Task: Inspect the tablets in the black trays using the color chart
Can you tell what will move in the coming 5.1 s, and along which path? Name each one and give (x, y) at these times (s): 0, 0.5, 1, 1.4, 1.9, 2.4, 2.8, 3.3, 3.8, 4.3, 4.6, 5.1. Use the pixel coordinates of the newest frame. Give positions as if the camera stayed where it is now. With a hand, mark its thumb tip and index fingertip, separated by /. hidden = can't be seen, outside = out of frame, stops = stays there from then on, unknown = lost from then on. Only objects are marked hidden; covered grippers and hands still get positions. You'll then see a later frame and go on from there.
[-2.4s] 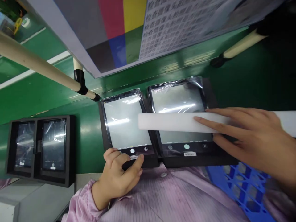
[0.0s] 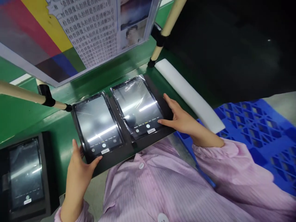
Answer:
flat black tray: (123, 123) outside stops
black tablet in film: (98, 126) (97, 130) (90, 108) (103, 97) (105, 91) (102, 98) (107, 127) (104, 132) (103, 127) (99, 131) stops
black tablet in film: (138, 108) (138, 108) (138, 108) (138, 108) (138, 108) (138, 108) (138, 108) (138, 108) (138, 108) (150, 109) (156, 113) (105, 104)
left hand: (99, 154)/(71, 140) (82, 147)/(82, 135) (42, 212)/(40, 175) (127, 163)/(27, 196) (128, 159)/(36, 188) (77, 207)/(46, 169) (62, 179)/(56, 156) (63, 171)/(64, 151) (104, 140)/(97, 124) (137, 122)/(121, 110) (138, 158)/(102, 126) (127, 162)/(27, 175)
right hand: (157, 121)/(163, 94) (154, 112)/(154, 97) (162, 136)/(118, 111) (176, 129)/(126, 110) (173, 134)/(124, 114) (176, 137)/(121, 115) unknown

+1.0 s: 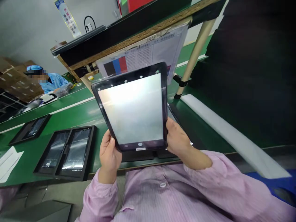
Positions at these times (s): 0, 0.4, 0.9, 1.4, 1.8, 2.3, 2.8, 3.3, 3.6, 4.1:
black tablet in film: (134, 110) (142, 106) (142, 104) (140, 108) (139, 125) (131, 138) (131, 136) (127, 138) stops
black tablet in film: (173, 120) (173, 120) (173, 120) (173, 120) (173, 120) (173, 120) (173, 120) (173, 126) (171, 120) (144, 106)
left hand: (112, 137)/(111, 127) (148, 143)/(112, 127) (149, 143)/(112, 128) (124, 142)/(113, 127) (115, 136)/(113, 128) (112, 138)/(111, 132) (134, 135)/(132, 124) (159, 128)/(149, 121) (155, 134)/(137, 120) (148, 141)/(112, 122)
right hand: (166, 118)/(148, 113) (169, 112)/(152, 114) (169, 116)/(151, 116) (171, 117)/(149, 116) (164, 122)/(166, 90) (172, 110)/(164, 98) (192, 118)/(187, 116) (186, 112)/(181, 113) (189, 120)/(194, 106) (175, 101)/(149, 110)

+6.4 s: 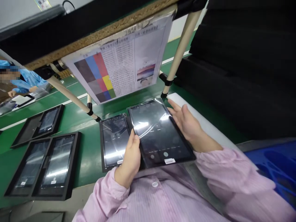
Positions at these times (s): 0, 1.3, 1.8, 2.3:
black tablet in film: (57, 162) (57, 162) (57, 162) (59, 156)
left hand: (137, 133)/(135, 127) (121, 146)/(122, 139) (121, 144)/(120, 135) (73, 164)/(71, 167)
right hand: (182, 102)/(166, 100) (172, 130)/(167, 129) unknown

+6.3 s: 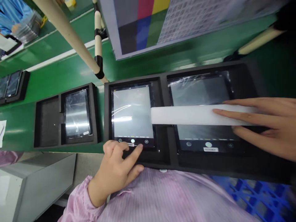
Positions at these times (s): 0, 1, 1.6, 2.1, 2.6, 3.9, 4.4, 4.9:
white foam strip: hidden outside outside (275, 113) outside stops
black foam tray: (171, 120) (171, 120) (171, 120) (171, 120) (173, 120) (204, 195) stops
black tablet in film: (133, 115) (133, 115) (133, 115) (133, 115) (133, 115) (168, 92) (192, 85) (186, 93)
left hand: (141, 165)/(141, 146) (231, 168)/(231, 150) (152, 160)/(155, 148) (137, 156)/(134, 140) (127, 150)/(115, 135) (118, 179)/(104, 128) (173, 155)/(102, 139) (165, 182)/(109, 132)

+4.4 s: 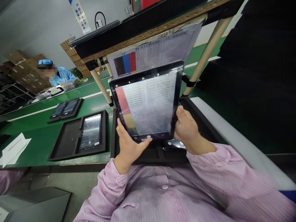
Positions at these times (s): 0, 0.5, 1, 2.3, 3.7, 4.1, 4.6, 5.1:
black tablet in film: (148, 104) (146, 106) (151, 120) (133, 132) stops
black tablet in film: (175, 143) (175, 143) (175, 143) (182, 126) (148, 104) (143, 118) (160, 127) (184, 132)
left hand: (150, 136)/(117, 118) (141, 137)/(119, 118) (125, 131)/(122, 122) (137, 137)/(139, 130) (154, 138)/(118, 123) (119, 130)/(117, 121) (134, 131)/(130, 122) (165, 130)/(157, 119)
right hand: (178, 105)/(165, 113) (179, 105)/(161, 109) (185, 104)/(182, 75) (192, 121)/(194, 109) (180, 109)/(157, 113) (190, 115)/(163, 108) (199, 111)/(199, 82) (209, 100)/(197, 99)

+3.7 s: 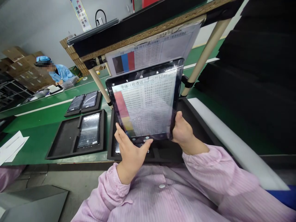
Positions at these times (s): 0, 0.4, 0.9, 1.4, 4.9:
black tablet in film: (146, 104) (141, 117) (157, 127) (182, 132) (182, 132)
black tray with two tablets: (83, 103) (83, 103) (83, 103) (83, 103) (98, 96)
left hand: (151, 137)/(116, 122) (116, 129)/(115, 120) (132, 130)/(128, 121) (162, 129)/(155, 119) (84, 100)/(86, 100)
right hand: (177, 109)/(155, 113) (186, 115)/(161, 108) (195, 112)/(196, 82) (207, 101)/(195, 100) unknown

